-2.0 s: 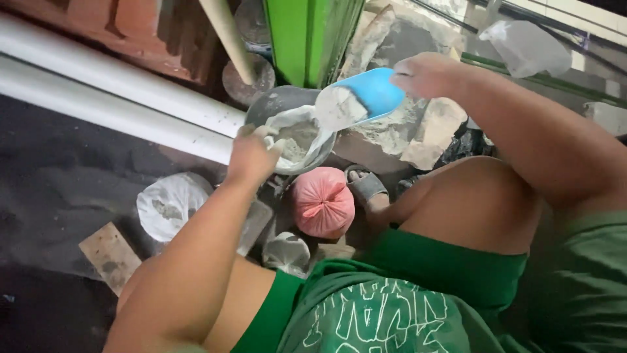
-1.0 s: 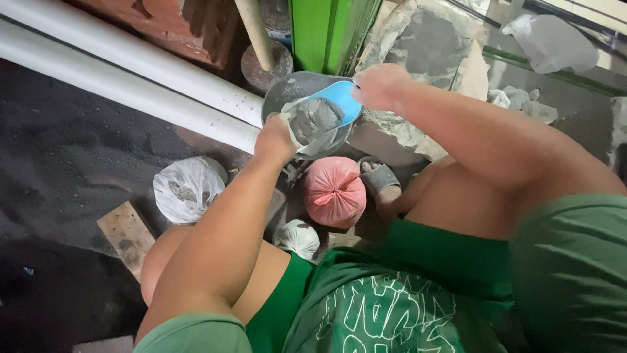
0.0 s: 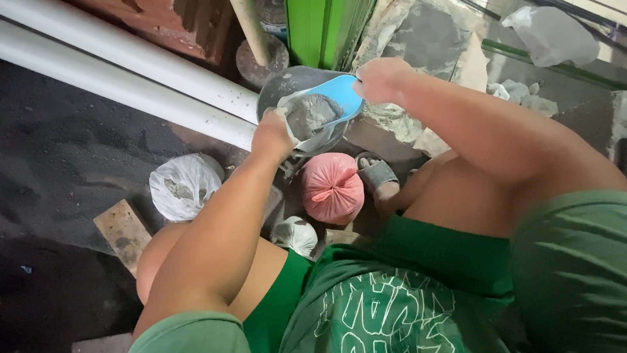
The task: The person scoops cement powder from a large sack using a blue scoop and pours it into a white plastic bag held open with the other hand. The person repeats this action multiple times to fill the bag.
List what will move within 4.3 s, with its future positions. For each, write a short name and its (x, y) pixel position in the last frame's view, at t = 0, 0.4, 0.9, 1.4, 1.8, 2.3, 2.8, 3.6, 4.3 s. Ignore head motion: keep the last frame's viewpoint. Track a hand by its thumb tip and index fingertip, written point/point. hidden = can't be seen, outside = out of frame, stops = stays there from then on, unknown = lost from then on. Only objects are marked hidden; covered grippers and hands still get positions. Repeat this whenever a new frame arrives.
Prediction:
blue plastic scoop: (331, 100) (331, 101) (331, 101) (331, 99) (331, 99) (338, 97) (342, 94) stops
right hand: (357, 80)/(370, 87) (359, 81)/(372, 89) (359, 79)/(373, 87) (357, 80)/(369, 85) (359, 78)/(369, 84) (365, 75)/(381, 85) (368, 71)/(384, 81) stops

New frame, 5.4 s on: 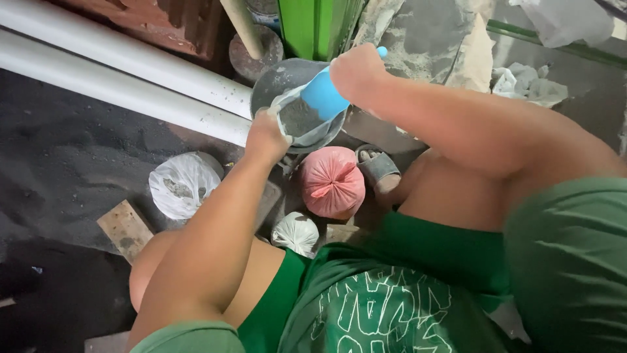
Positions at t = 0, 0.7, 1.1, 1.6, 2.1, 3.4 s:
blue plastic scoop: (328, 92) (323, 96) (325, 97) (327, 98) (321, 102) (339, 70)
left hand: (288, 137)/(290, 103) (280, 135)/(285, 104) (281, 136)/(291, 101) (279, 134)/(287, 99) (283, 131)/(295, 96) (287, 133)/(275, 104)
right hand: (371, 75)/(355, 86) (346, 87)/(338, 86) (341, 74)/(341, 80) (340, 80)/(328, 81) (332, 83)/(330, 84) (380, 47)/(386, 47)

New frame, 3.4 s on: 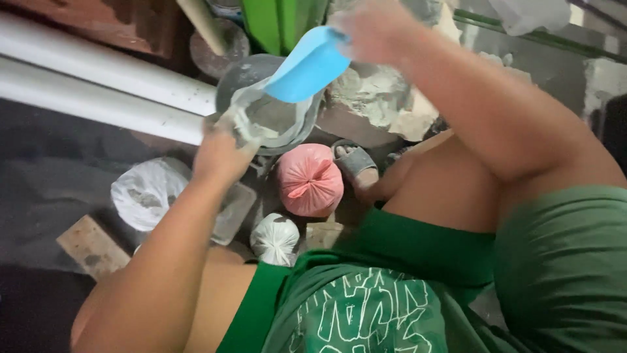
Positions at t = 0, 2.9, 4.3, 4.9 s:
blue plastic scoop: (309, 67) (405, 64) (294, 95) (299, 91)
left hand: (257, 137)/(243, 106) (219, 203)/(201, 213) (264, 134)/(235, 113) (266, 133)/(253, 110)
right hand: (350, 41)/(355, 41) (434, 52)/(441, 54) (319, 64)/(340, 76) (327, 62)/(344, 73)

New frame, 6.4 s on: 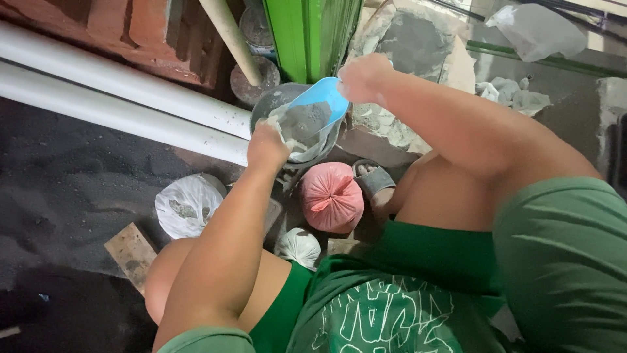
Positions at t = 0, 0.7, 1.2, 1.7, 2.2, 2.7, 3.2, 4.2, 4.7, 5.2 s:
left hand: (293, 143)/(282, 118) (290, 142)/(282, 117) (291, 141)/(282, 119) (291, 143)/(281, 119) (291, 143)/(282, 118) (291, 144)/(282, 118) (291, 144)/(283, 119) (293, 146)/(287, 115) (266, 111)/(254, 106) (232, 190)/(233, 194)
right hand: (343, 80)/(362, 92) (344, 82)/(362, 93) (344, 78)/(361, 92) (346, 79)/(361, 92) (348, 80)/(361, 92) (349, 77)/(363, 91) (355, 77)/(361, 90) (359, 76)/(364, 86) (351, 74)/(360, 78) (353, 73)/(368, 78)

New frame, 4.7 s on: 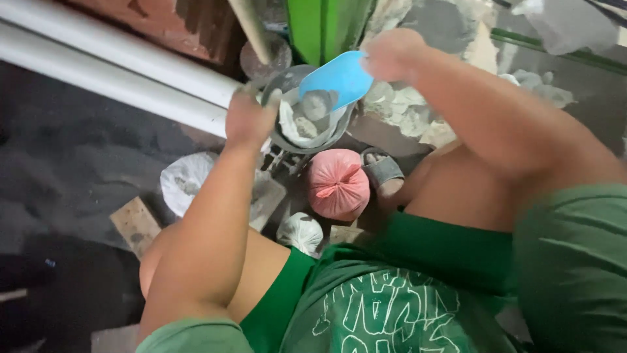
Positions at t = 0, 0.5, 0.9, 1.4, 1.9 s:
blue plastic scoop: (336, 82) (342, 85) (338, 84) (408, 53) (426, 63)
left hand: (277, 92)/(264, 86) (239, 172)/(239, 176) (248, 201)/(240, 200) (240, 213)/(240, 214) (253, 214)/(242, 222)
right hand: (368, 58)/(377, 63) (371, 57)/(385, 63) (370, 57)/(388, 66) (452, 55)/(451, 53) (466, 57)/(477, 68)

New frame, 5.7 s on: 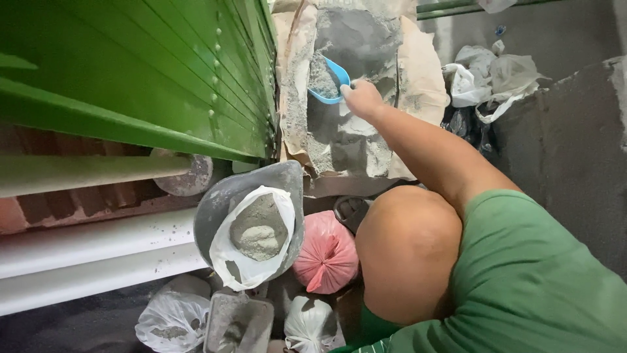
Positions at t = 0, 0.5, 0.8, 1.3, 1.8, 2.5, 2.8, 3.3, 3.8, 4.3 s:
blue plastic scoop: (328, 80) (351, 95) (367, 109) (353, 144) (280, 205) (265, 222) (271, 216) (276, 207) (274, 209) (271, 214)
right hand: (341, 90)/(345, 95) (376, 102)/(379, 106) (395, 110)/(398, 112) (401, 128)/(414, 123) (303, 172)/(325, 167) (286, 185)/(306, 183) (289, 184)/(311, 180) (298, 180)/(319, 174) (296, 178)/(317, 173) (293, 181)/(314, 179)

